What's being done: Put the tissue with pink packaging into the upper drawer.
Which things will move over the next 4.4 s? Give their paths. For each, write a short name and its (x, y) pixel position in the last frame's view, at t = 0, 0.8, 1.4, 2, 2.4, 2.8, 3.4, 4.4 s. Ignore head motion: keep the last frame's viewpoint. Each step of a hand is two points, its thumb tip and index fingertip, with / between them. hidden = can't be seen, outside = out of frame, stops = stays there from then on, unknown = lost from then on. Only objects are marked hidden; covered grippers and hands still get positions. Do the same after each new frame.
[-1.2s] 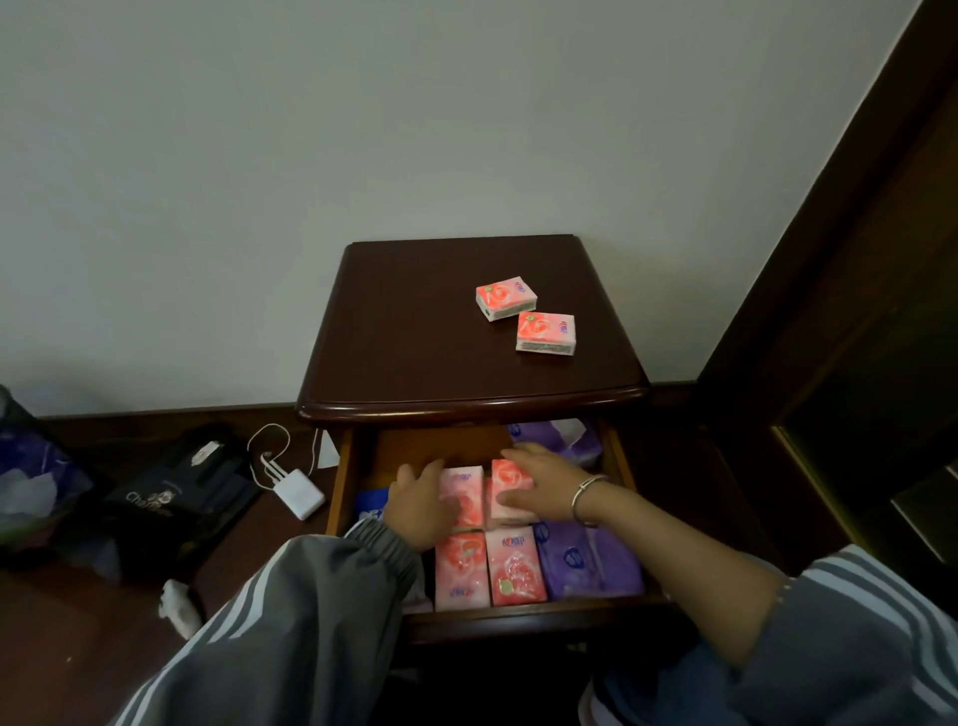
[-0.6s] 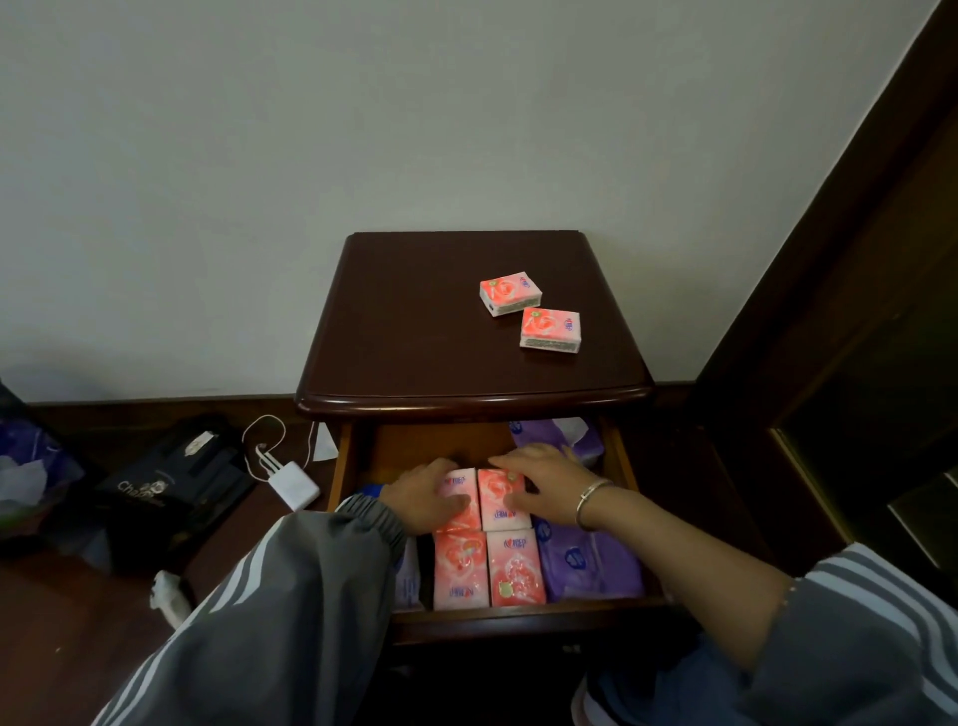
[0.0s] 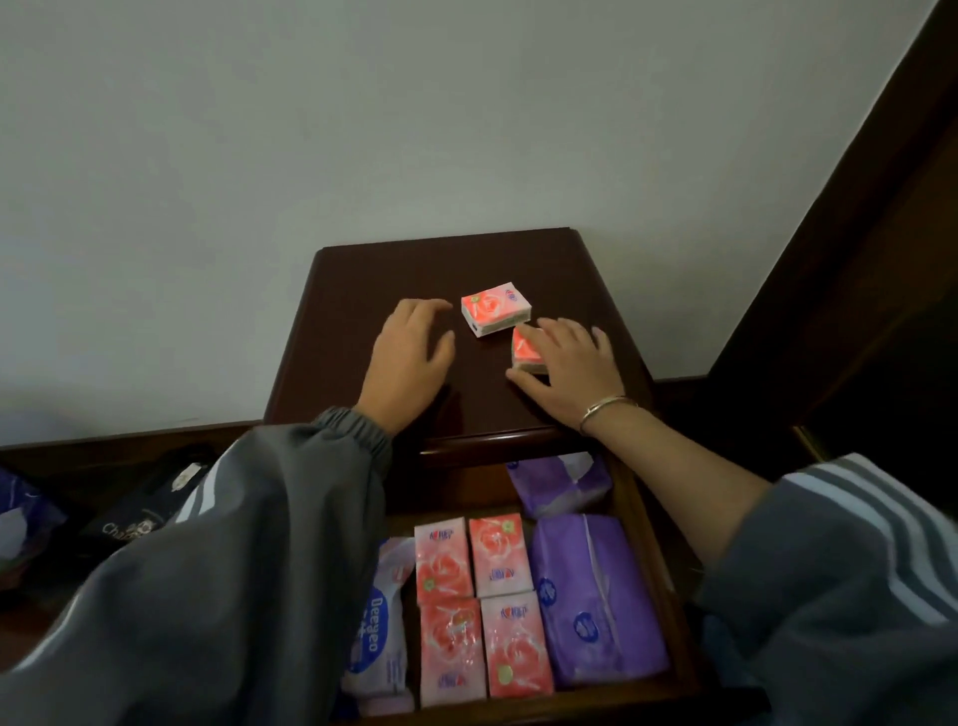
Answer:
pink tissue pack: (495, 308) (448, 352) (398, 556) (414, 582) (421, 577) (420, 577) (373, 537) (457, 503)
pink tissue pack: (530, 347) (581, 345) (555, 514) (488, 494) (490, 498) (480, 487) stops
left hand: (449, 331)/(447, 303) (469, 367)/(427, 343) (399, 542)/(391, 505) (418, 578)/(406, 544) (421, 569)/(413, 533) (422, 570)/(414, 536) (378, 523)/(359, 509) (450, 484)/(432, 494)
right hand: (510, 369)/(523, 327) (563, 354)/(605, 314) (539, 545)/(552, 496) (485, 521)/(495, 468) (489, 519)/(491, 475) (489, 503)/(478, 481) (490, 549)/(484, 497) (490, 587)/(484, 528)

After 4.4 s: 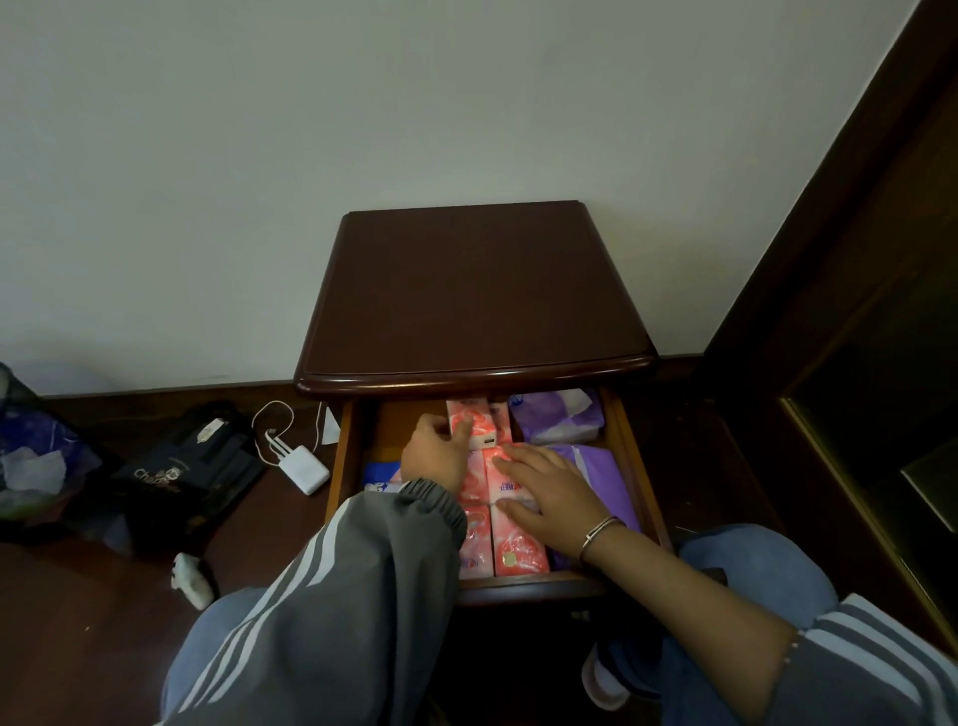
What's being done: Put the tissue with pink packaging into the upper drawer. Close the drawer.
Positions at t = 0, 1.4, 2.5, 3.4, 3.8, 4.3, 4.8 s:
pink tissue pack: (472, 422) (492, 419) (492, 419) hidden hidden hidden hidden
wooden drawer with green and blue packs: hidden hidden hidden (487, 519) (487, 519) (486, 516) (484, 444)
left hand: (465, 412)/(448, 424) (459, 492)/(450, 489) (401, 612)/(382, 450) (409, 414)/(369, 363) (413, 565)/(444, 587) (352, 567)/(406, 594) (369, 442)/(406, 452)
right hand: (498, 496)/(493, 451) (605, 465)/(598, 463) (620, 596)/(626, 436) (571, 404)/(606, 333) (588, 565)/(567, 595) (650, 538)/(588, 570) (618, 433)/(567, 440)

